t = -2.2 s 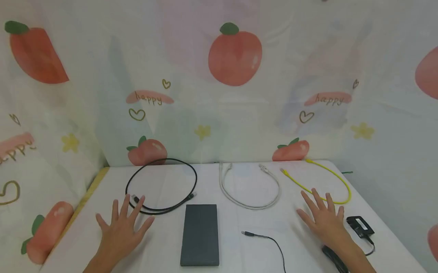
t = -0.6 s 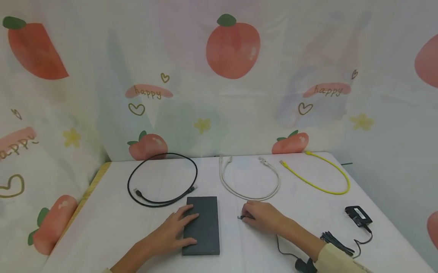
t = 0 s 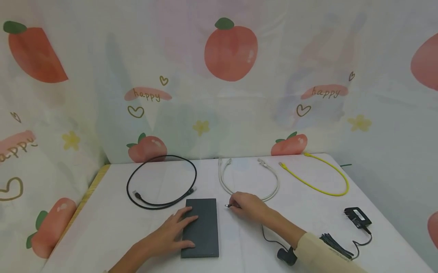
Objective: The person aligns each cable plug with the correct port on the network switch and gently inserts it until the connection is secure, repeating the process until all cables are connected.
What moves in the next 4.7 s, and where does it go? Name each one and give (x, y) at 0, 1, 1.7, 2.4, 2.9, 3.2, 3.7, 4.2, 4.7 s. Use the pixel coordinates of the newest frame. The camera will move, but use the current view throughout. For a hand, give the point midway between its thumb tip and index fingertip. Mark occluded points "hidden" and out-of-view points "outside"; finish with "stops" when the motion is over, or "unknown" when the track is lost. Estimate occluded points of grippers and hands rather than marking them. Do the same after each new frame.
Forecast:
black power adapter cable: (268, 240) (262, 232) (260, 232) (258, 228) (257, 228) (257, 228) (270, 234) stops
right hand: (239, 206) (230, 203) (228, 203) (225, 203) (224, 203) (225, 203) (237, 192) (289, 163) (296, 166)

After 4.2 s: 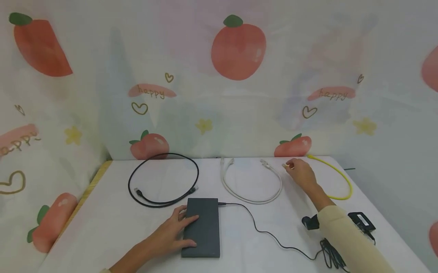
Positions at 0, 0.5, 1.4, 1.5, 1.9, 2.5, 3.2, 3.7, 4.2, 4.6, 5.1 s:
yellow ethernet cable: (349, 197) (349, 197) (351, 196) (350, 196) (351, 196) (349, 201) (345, 213) (334, 219) (323, 220) (315, 222) (309, 224)
right hand: (293, 165) (300, 168) (300, 165) (300, 165) (302, 166) (302, 180) (288, 199) (269, 216) (255, 226) (243, 237) (235, 239)

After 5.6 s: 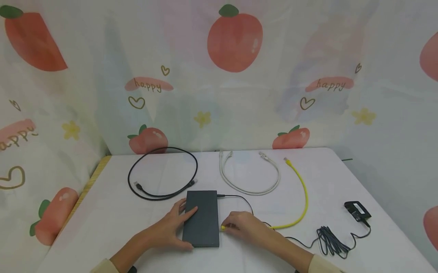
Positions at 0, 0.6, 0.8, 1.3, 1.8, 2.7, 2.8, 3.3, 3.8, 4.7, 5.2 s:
right hand: (232, 228) (232, 228) (231, 229) (231, 229) (230, 229) (237, 215) (243, 206) (275, 167) (276, 159) (274, 150) (269, 139)

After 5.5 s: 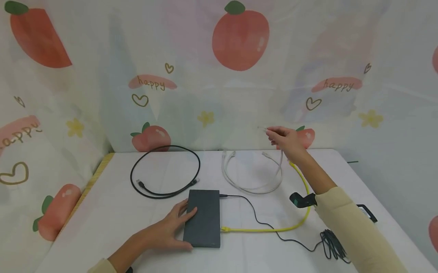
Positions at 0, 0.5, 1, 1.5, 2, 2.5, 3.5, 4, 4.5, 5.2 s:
white ethernet cable: (259, 188) (300, 175) (375, 199) (342, 217) (336, 228) (332, 234) (319, 234) stops
right hand: (274, 131) (336, 102) (391, 119) (296, 179) (271, 197) (257, 206) (238, 222) (237, 224) stops

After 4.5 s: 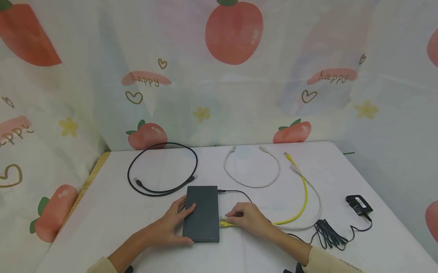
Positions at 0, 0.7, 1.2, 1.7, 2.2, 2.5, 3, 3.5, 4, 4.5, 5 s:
white ethernet cable: (312, 225) (313, 227) (310, 222) (307, 222) (311, 225) (298, 219) stops
right hand: (233, 218) (234, 219) (233, 219) (231, 218) (234, 213) (245, 199) (266, 171) (277, 153) (274, 149) (272, 151) (277, 141)

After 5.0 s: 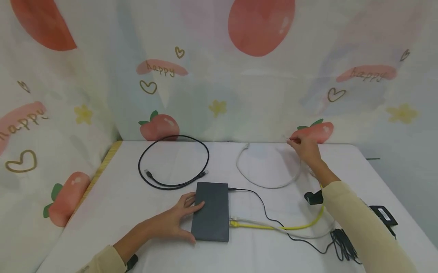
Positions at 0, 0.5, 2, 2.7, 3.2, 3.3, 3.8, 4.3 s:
white ethernet cable: (272, 187) (291, 187) (434, 231) (376, 247) (356, 234) (355, 236) (347, 235) (344, 233)
right hand: (296, 141) (318, 126) (425, 133) (308, 172) (269, 196) (265, 198) (253, 209) (249, 214)

